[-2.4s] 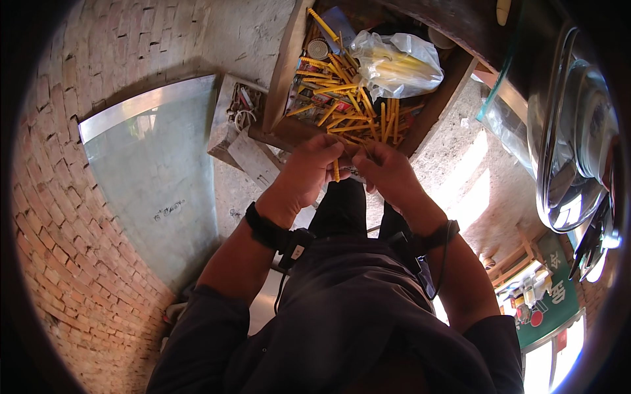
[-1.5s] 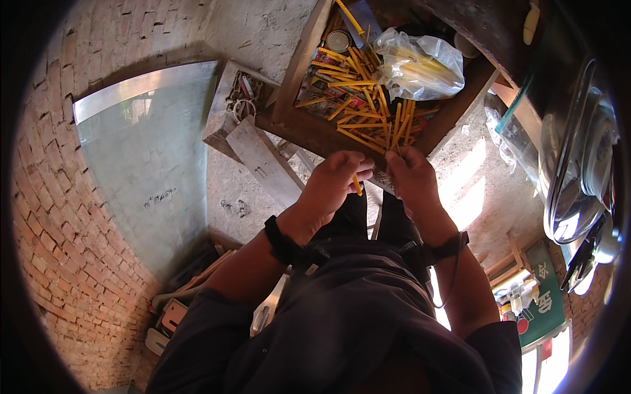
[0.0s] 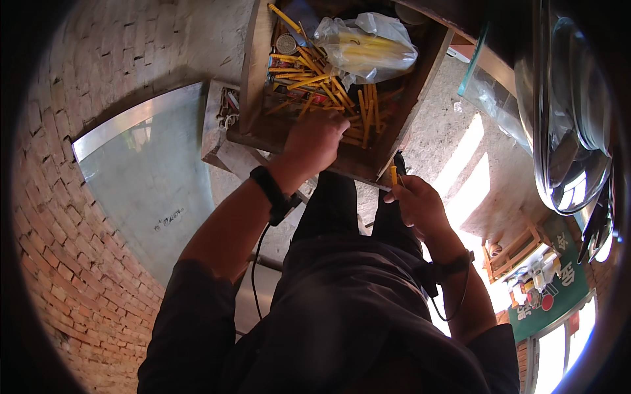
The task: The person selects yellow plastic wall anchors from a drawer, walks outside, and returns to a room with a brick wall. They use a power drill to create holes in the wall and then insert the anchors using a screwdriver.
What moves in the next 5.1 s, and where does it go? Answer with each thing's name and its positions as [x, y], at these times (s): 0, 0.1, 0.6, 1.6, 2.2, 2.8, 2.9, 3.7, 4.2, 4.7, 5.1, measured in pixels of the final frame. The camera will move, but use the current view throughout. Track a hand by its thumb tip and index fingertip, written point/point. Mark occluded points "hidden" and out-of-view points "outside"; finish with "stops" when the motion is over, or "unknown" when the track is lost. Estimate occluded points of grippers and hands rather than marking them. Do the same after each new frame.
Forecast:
short yellow wall anchor: [393, 177] [396, 179] [399, 176] [403, 172] [401, 170] [400, 168] stops
left hand: [335, 136]/[343, 130] [332, 130]/[339, 126] [284, 121]/[283, 119] [307, 113]/[298, 109] [349, 130]/[355, 123] [357, 128]/[354, 121] [351, 120]/[345, 114] [348, 134]/[346, 133] [326, 120]/[321, 114] [348, 78]/[321, 64] [349, 55]/[340, 61]
right hand: [397, 187]/[393, 186] [401, 188]/[397, 187] [403, 186]/[398, 184] [407, 181]/[401, 179] [403, 183]/[399, 177] [402, 183]/[398, 175] [403, 180]/[399, 175] [408, 178]/[402, 175] stops

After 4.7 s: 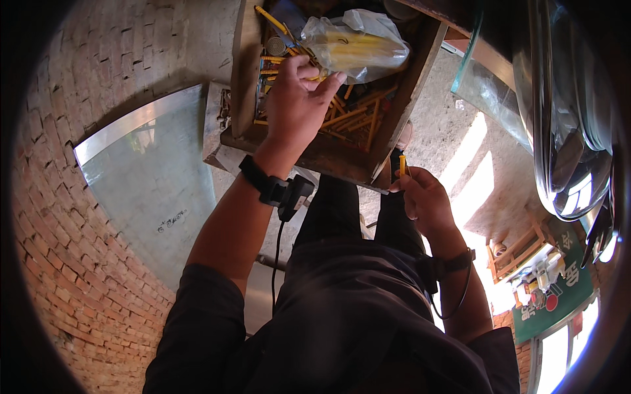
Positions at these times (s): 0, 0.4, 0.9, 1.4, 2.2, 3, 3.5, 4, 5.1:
clear plastic bag of yellow anchors: [357, 45] [357, 46] [346, 69] [296, 22] hidden hidden hidden hidden hidden
black strap with metal buckle: hidden hidden hidden [361, 29] [361, 29] [361, 29] [337, 53] [349, 65] [381, 59]
left hand: [341, 78]/[313, 65] [341, 55]/[332, 61] [329, 93]/[330, 82] [279, 47]/[273, 51] [359, 86]/[373, 66] [352, 105]/[359, 92] [316, 126]/[318, 118] [362, 158]/[362, 152] [353, 88]/[361, 65]

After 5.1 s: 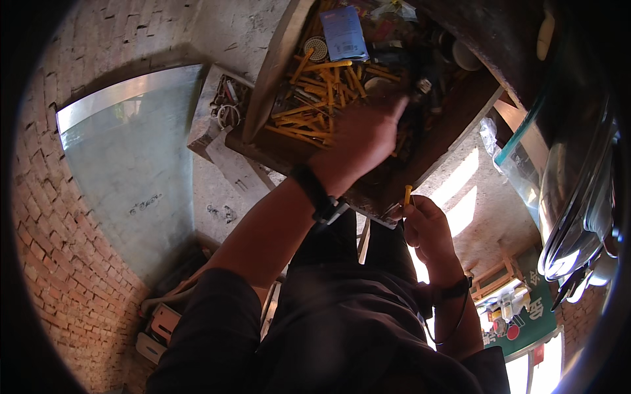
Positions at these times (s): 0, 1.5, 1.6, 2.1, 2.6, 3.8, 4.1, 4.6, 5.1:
short yellow wall anchor: [407, 196] [405, 151] [405, 151] [404, 150] [405, 150] [432, 204] [415, 213] [397, 229] [406, 219]
short yellow wall anchor: hidden [398, 140] [400, 140] [399, 142] [399, 142] [426, 209] [407, 220] [391, 232] [397, 222]
left hand: [384, 116]/[398, 93] [390, 152]/[396, 150] [390, 152]/[396, 150] [388, 153]/[389, 151] [389, 154]/[390, 151] [390, 204]/[380, 192] [379, 200]/[374, 187] [395, 218]/[395, 210] [335, 110]/[327, 105]
right hand: [410, 205]/[403, 203] [410, 159]/[395, 158] [410, 159]/[395, 159] [412, 157]/[396, 159] [410, 156]/[395, 157] [436, 208]/[417, 207] [418, 223]/[406, 219] [399, 237]/[393, 239] [405, 231]/[399, 227]

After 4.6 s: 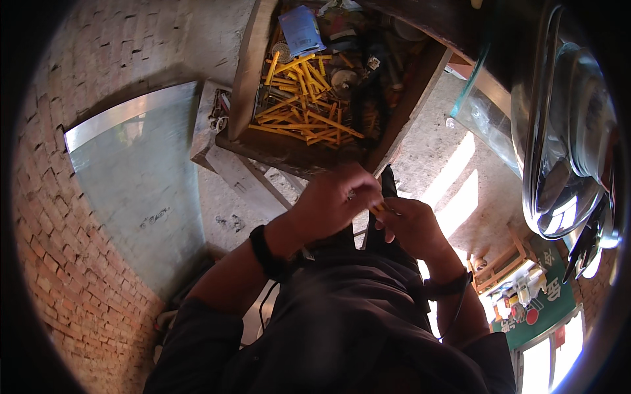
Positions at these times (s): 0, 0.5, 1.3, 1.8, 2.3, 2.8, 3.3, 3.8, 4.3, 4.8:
short yellow wall anchor: [381, 208] [389, 198] [388, 193] [387, 189] [387, 170] [385, 165] [395, 154] [407, 146] [399, 179] [455, 273]
short yellow wall anchor: [376, 211] [381, 201] [380, 196] [380, 193] [380, 174] [377, 172] [389, 160] [404, 150] [392, 174] [454, 260]
long yellow wall anchor: hidden hidden hidden hidden [285, 133] [360, 167] [354, 168] [366, 146] hidden hidden
long metal screw: hidden hidden hidden hidden hidden hidden [330, 178] [307, 161] [332, 169] [435, 244]
left hand: [372, 194]/[372, 186] [310, 104]/[302, 100] [311, 104]/[298, 100] [312, 105]/[297, 99] [273, 152]/[273, 146] [336, 188]/[334, 185] [328, 179]/[327, 177] [284, 174]/[291, 187] [312, 186]/[318, 190] [418, 258]/[415, 253]
right hand: [383, 216]/[378, 218] [390, 209]/[384, 206] [390, 201]/[383, 202] [389, 199]/[383, 202] [381, 178]/[378, 182] [359, 177]/[363, 176] [374, 153]/[374, 159] [385, 145]/[379, 140] [383, 174]/[363, 169] [459, 274]/[454, 236]

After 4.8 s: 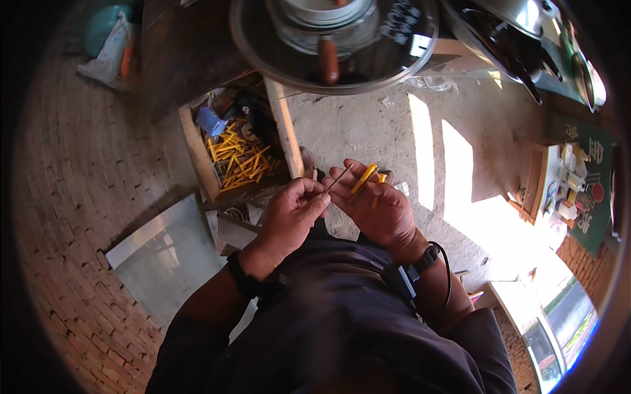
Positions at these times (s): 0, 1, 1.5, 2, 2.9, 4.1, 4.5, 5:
short yellow wall anchor: [379, 189] [533, 247] [521, 281] [522, 292] hidden [566, 285] [574, 272] [580, 243]
short yellow wall anchor: [363, 179] [537, 236] [524, 276] [524, 289] hidden [567, 284] [574, 271] [587, 247]
long metal screw: [337, 179] [533, 241] [524, 274] hidden hidden hidden hidden hidden
left hand: [329, 197]/[328, 196] [534, 218]/[532, 212] [534, 251]/[533, 247] [535, 292]/[534, 290] [535, 308]/[535, 306] [568, 283]/[568, 282] [575, 270]/[575, 269] [587, 248]/[587, 247]
right hand: [376, 186]/[349, 163] [536, 243]/[540, 223] [524, 278]/[528, 267] [526, 291]/[521, 288] [534, 307]/[535, 303] [560, 293]/[560, 291] [572, 272]/[572, 269] [586, 249]/[585, 249]

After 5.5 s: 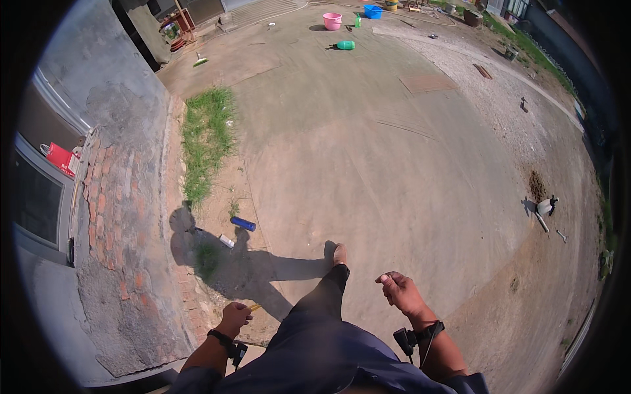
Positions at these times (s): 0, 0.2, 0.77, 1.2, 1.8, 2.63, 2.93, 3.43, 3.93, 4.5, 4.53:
short yellow wall anchor: [253, 308] [272, 260] [294, 144] [296, 83] [284, 45] [280, 6] outside outside stops
short yellow wall anchor: [253, 306] [271, 257] [292, 143] [294, 82] [283, 45] [279, 5] outside outside stops
left hand: [250, 310]/[248, 308] [266, 260]/[263, 260] [290, 142]/[285, 147] [292, 81]/[289, 85] [281, 44]/[279, 47] [279, 5]/[278, 7] outside outside outside outside outside
right hand: [383, 279]/[379, 285] [400, 212]/[394, 220] [385, 84]/[382, 90] [356, 45]/[356, 49] [328, 14]/[328, 16] outside outside outside stops

